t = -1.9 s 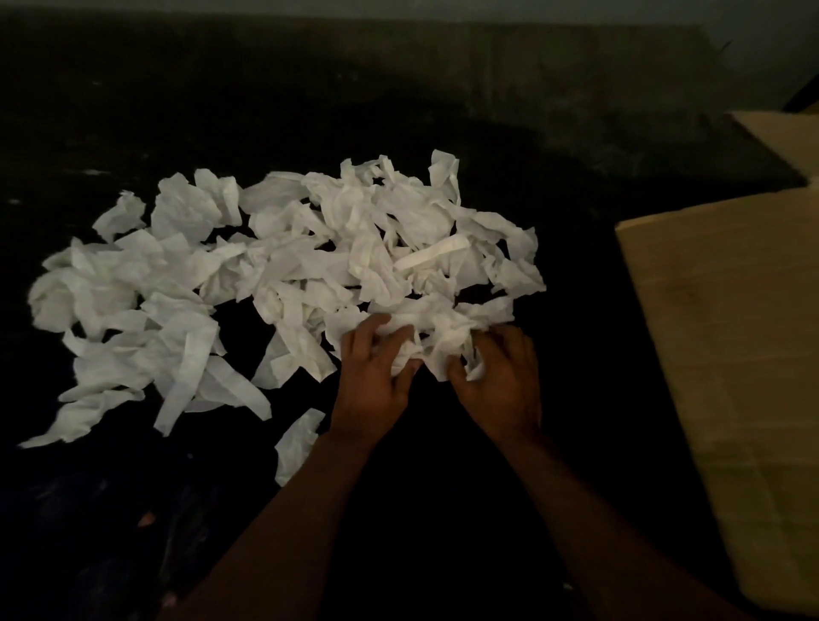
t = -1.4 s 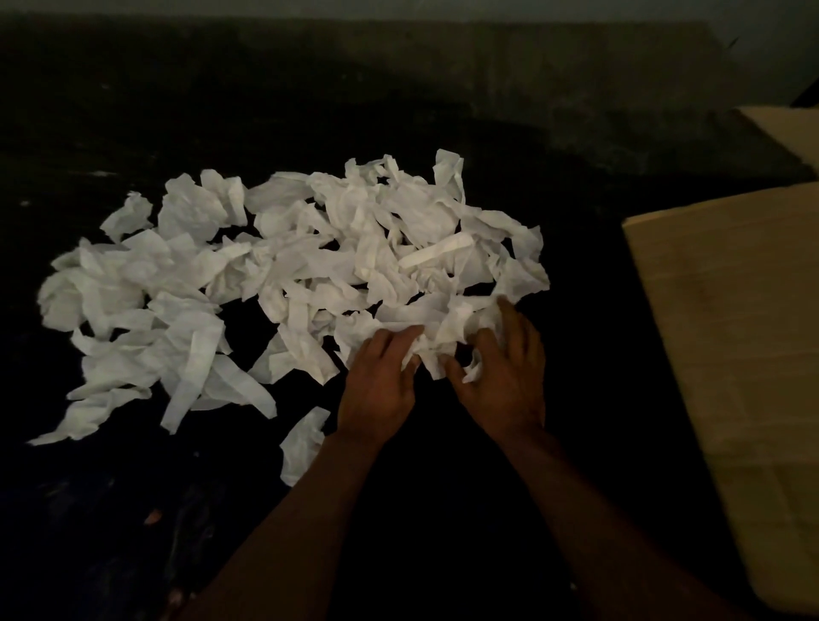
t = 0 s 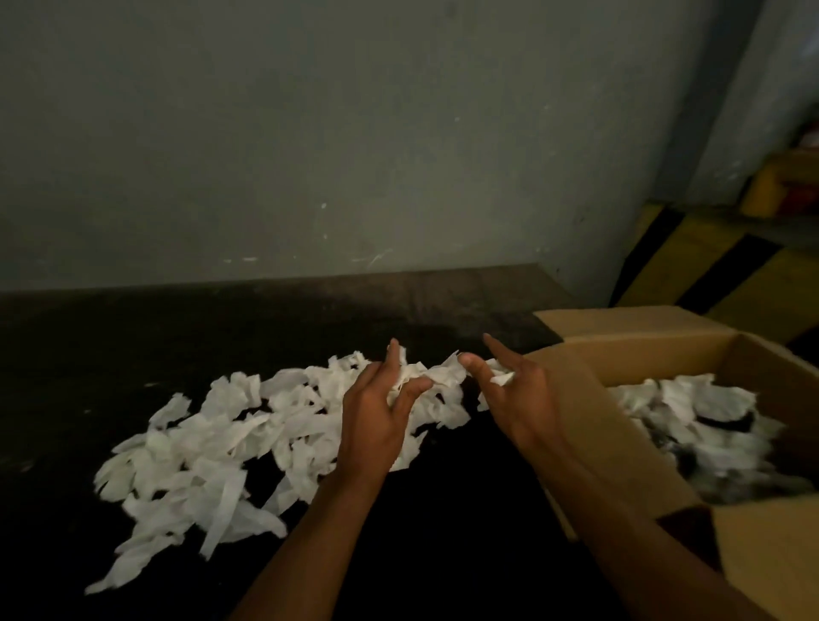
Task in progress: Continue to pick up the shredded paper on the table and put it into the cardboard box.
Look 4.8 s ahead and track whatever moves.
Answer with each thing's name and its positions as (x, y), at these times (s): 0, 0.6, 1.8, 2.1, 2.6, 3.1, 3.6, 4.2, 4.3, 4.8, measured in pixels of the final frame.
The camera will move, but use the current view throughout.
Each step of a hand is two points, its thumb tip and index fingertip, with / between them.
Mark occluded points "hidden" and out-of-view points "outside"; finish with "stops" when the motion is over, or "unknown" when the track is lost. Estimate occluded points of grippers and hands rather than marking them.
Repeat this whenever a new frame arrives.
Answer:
bunch of white shredded paper: (442, 376) (739, 362) hidden hidden hidden hidden hidden hidden hidden hidden
bunch of white shredded paper: (211, 506) (211, 506) (211, 506) (211, 506) (211, 506) (229, 505) (239, 502) (233, 501) (234, 505) (238, 520)
left hand: (425, 376)/(394, 337) (726, 356)/(672, 333) (559, 365)/(546, 354) (392, 444)/(383, 430) (192, 534)/(172, 509) (236, 517)/(223, 489) (217, 541)/(225, 520) (219, 535)/(203, 491) (220, 534)/(211, 496) (234, 531)/(217, 521)
right hand: (463, 352)/(479, 331) (788, 341)/(769, 353) (596, 355)/(586, 343) (443, 415)/(438, 394) (265, 583)/(290, 495) (237, 551)/(251, 485) (257, 518)/(273, 495) (241, 539)/(257, 459) (244, 536)/(253, 455) (256, 509)/(278, 499)

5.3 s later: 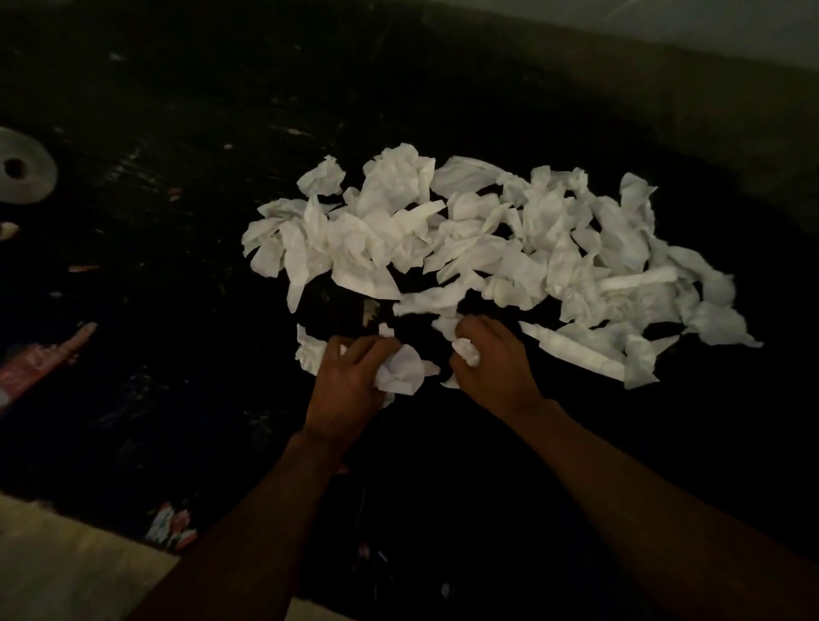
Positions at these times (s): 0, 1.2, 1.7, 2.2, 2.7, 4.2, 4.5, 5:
bunch of white shredded paper: (409, 364) outside outside outside outside hidden hidden hidden
bunch of white shredded paper: (627, 277) (627, 277) (627, 277) (627, 277) (627, 277) (627, 277) (651, 269) (643, 279)
left hand: (381, 387)/(392, 346) outside/(790, 236) outside outside outside (603, 363)/(653, 234) (599, 341)/(642, 234) (611, 307)/(611, 241)
right hand: (456, 347)/(448, 331) outside outside outside outside (636, 360)/(731, 267) (636, 316)/(704, 224) (632, 335)/(692, 256)

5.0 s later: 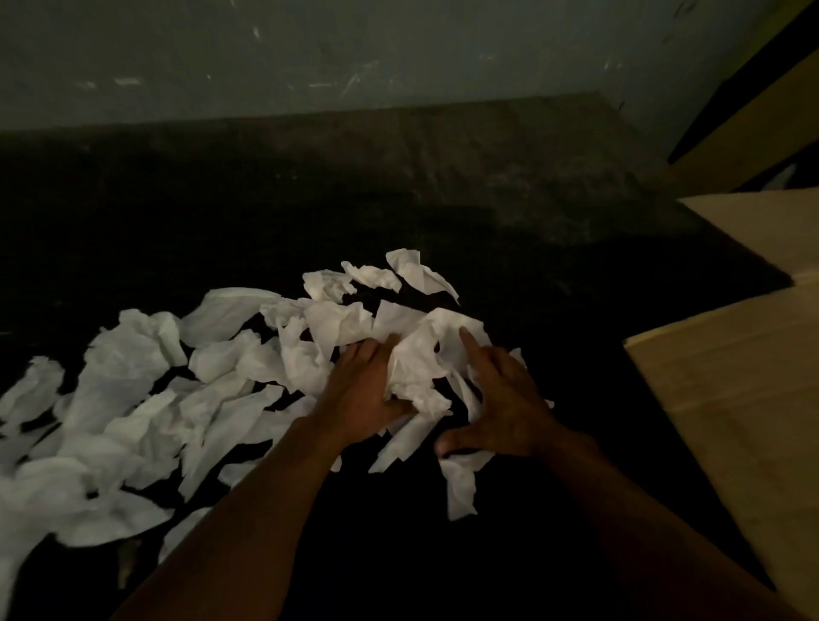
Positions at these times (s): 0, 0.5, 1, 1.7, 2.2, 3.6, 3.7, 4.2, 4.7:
bunch of white shredded paper: (433, 365) (419, 396) (413, 393) (418, 385) (411, 380) outside outside outside outside
left hand: (419, 402)/(395, 329) (405, 411)/(395, 365) (394, 425)/(385, 369) (394, 418)/(402, 388) (404, 415)/(397, 397) unknown
right hand: (435, 445)/(464, 326) (426, 447)/(437, 346) (419, 410)/(422, 383) (448, 387)/(445, 395) (455, 404)/(440, 384) outside outside outside outside

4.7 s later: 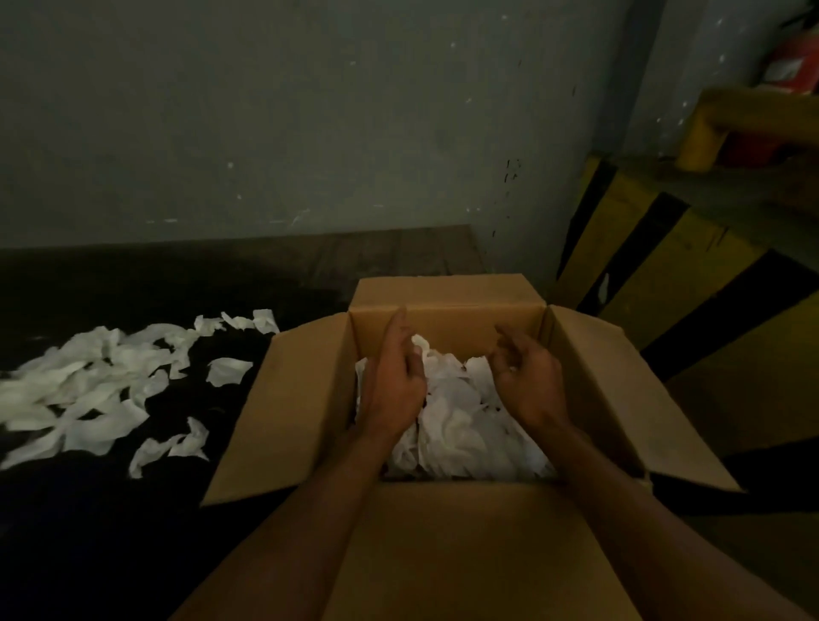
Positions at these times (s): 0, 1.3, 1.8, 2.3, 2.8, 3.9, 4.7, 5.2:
bunch of white shredded paper: (102, 429) (102, 429) (143, 414) (153, 403) (167, 382) (156, 407) (182, 369) (439, 382)
left hand: (416, 344)/(399, 304) (72, 449)/(71, 424) (131, 420)/(141, 396) (136, 411)/(135, 419) (171, 391)/(169, 395) (151, 394)/(151, 387) (178, 354)/(180, 331) (434, 365)/(421, 345)
right hand: (492, 348)/(499, 322) (119, 439)/(160, 407) (150, 440)/(177, 425) (174, 436)/(180, 428) (205, 348)/(213, 330) (175, 398)/(196, 379) (217, 371)/(250, 341) (470, 381)/(492, 363)

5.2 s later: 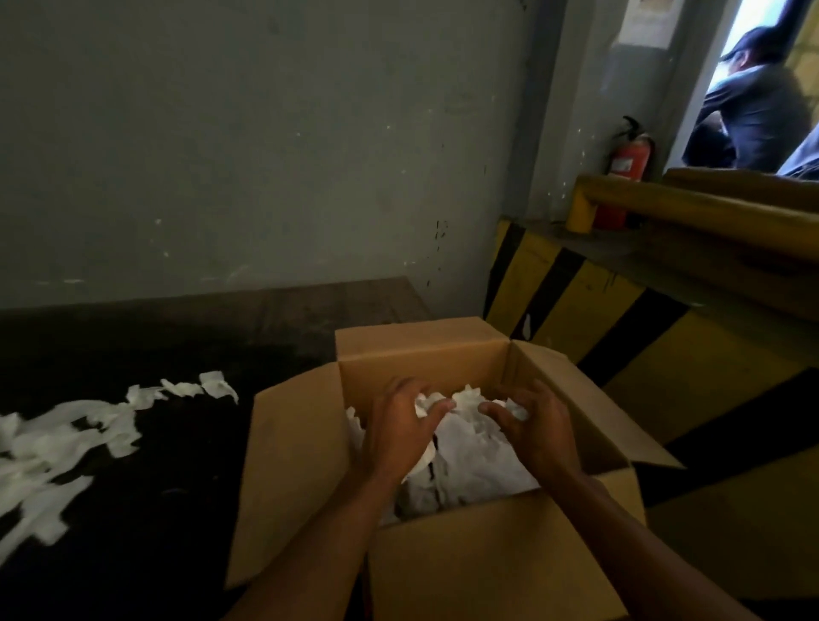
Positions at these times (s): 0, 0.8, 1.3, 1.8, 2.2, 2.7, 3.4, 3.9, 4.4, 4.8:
bunch of white shredded paper: outside outside outside outside outside outside outside outside (330, 306) (463, 394)
left hand: (451, 396)/(430, 381) (353, 369)/(332, 350) outside outside outside outside outside outside (325, 307)/(314, 277) (452, 392)/(434, 385)
right hand: (482, 407)/(493, 390) (397, 367)/(407, 330) (62, 445)/(79, 392) outside outside outside outside outside (345, 295)/(355, 280) (480, 392)/(495, 379)

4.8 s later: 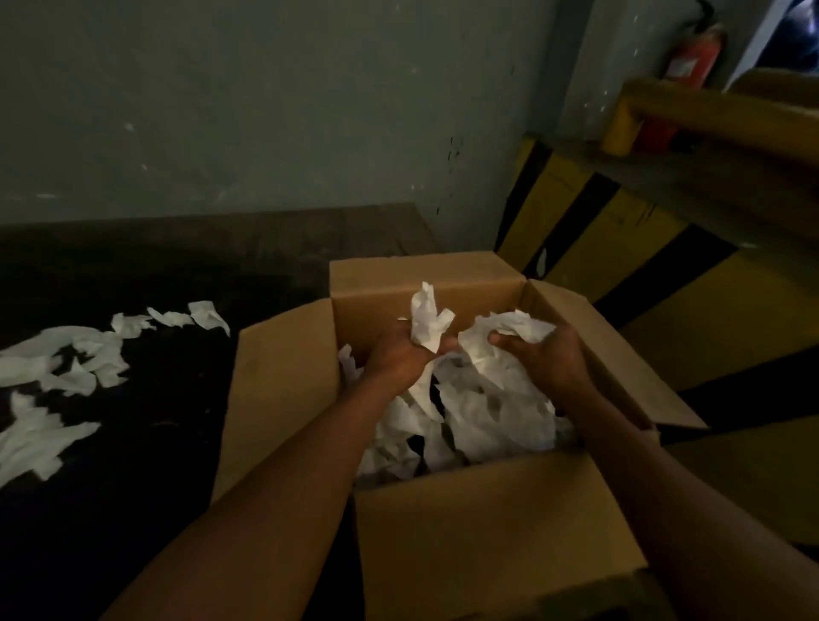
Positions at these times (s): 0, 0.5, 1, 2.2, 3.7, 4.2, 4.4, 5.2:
bunch of white shredded paper: (471, 339) (454, 349) (450, 345) hidden hidden hidden hidden hidden
bunch of white shredded paper: (70, 361) (70, 361) (70, 361) (70, 361) (72, 367) (115, 373) (117, 379) (10, 327)
left hand: (458, 338)/(438, 328) (458, 372)/(398, 319) (400, 325)/(391, 282) outside (20, 359)/(11, 318) (62, 370)/(72, 356) (53, 369)/(44, 368) outside
right hand: (490, 339)/(508, 324) (466, 348)/(492, 324) (481, 320)/(507, 269) outside/(10, 354) (19, 361)/(11, 359) (67, 376)/(106, 357) (88, 378)/(109, 375) outside/(34, 263)

